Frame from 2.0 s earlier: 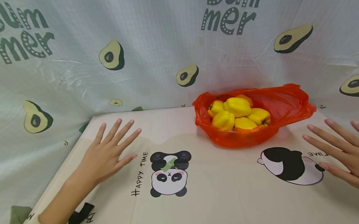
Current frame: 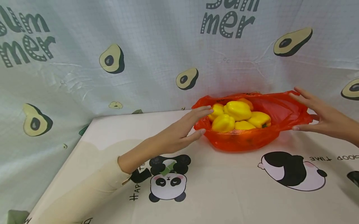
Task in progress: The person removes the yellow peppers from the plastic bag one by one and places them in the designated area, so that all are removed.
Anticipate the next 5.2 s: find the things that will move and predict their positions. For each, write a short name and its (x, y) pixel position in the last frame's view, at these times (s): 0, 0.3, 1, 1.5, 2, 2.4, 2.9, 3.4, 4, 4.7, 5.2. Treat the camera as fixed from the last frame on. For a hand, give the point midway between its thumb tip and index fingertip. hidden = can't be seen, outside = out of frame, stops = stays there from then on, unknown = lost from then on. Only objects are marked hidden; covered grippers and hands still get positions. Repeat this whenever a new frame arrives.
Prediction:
yellow bell pepper: (238, 111) (238, 111) (238, 111) (238, 111) (238, 111) (238, 109) (240, 111) (242, 112) (244, 107) (228, 111) (217, 116)
left hand: (207, 122) (217, 107) (228, 101) (235, 100) (239, 103) (240, 106) (244, 108) (247, 112) (248, 106) (230, 112) (220, 115)
right hand: (288, 113) (282, 118) (285, 116) (279, 115) (274, 119) (275, 116) stops

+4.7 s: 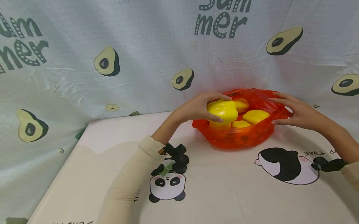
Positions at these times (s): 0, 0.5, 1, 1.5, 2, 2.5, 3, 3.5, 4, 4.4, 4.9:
yellow bell pepper: (223, 111) (212, 116) (205, 118) (196, 119) (180, 122) (166, 125) (162, 128) (154, 128) (147, 128) (144, 128) (141, 127)
left hand: (225, 112) (215, 116) (206, 118) (197, 119) (181, 121) (166, 125) (161, 127) (154, 127) (148, 127) (145, 126) (141, 125)

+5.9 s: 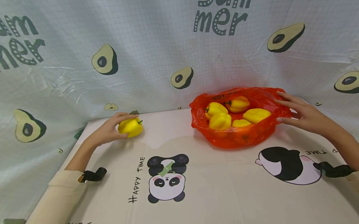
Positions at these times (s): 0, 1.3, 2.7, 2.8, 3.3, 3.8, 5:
yellow bell pepper: (131, 128) (129, 120) (127, 121) (127, 121) (128, 119) (127, 119) (126, 118)
left hand: (130, 126) (131, 118) (128, 118) stops

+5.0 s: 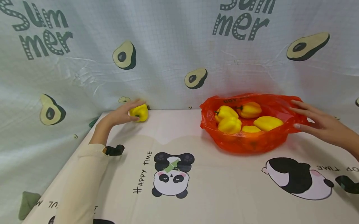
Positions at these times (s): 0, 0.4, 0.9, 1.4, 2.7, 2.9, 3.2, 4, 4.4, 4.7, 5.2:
yellow bell pepper: (230, 126) (230, 126) (230, 126) (230, 126) (230, 126) (230, 126) (230, 125) (231, 122) (228, 117) (226, 114) (224, 114)
left hand: (140, 111) (158, 107) (196, 109) (212, 113) (231, 121) (232, 121) (238, 123) (235, 123) (233, 114) (233, 116) (229, 119)

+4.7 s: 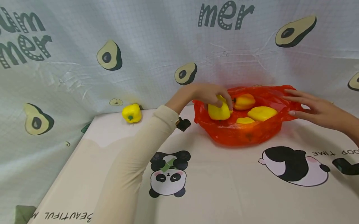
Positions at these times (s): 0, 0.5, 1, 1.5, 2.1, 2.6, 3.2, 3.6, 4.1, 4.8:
yellow bell pepper: (219, 108) (217, 108) (218, 107) (222, 104) (223, 99) (222, 98) (219, 96) (206, 98) (195, 102) (186, 105)
left hand: (224, 110) (221, 113) (224, 111) (229, 104) (225, 98) (224, 98) (223, 95) (211, 99) (197, 100) (188, 102)

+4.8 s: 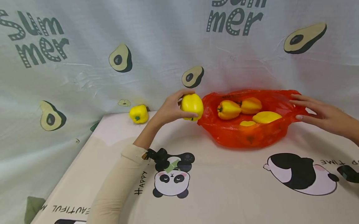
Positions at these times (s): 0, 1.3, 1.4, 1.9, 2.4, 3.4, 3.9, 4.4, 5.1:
yellow bell pepper: (192, 107) (176, 110) (176, 111) (171, 112) (167, 114) (166, 115) (164, 114) (163, 111) (161, 112)
left hand: (194, 104) (178, 107) (177, 108) (172, 109) (169, 110) (167, 111) (166, 111) (166, 109) (162, 110)

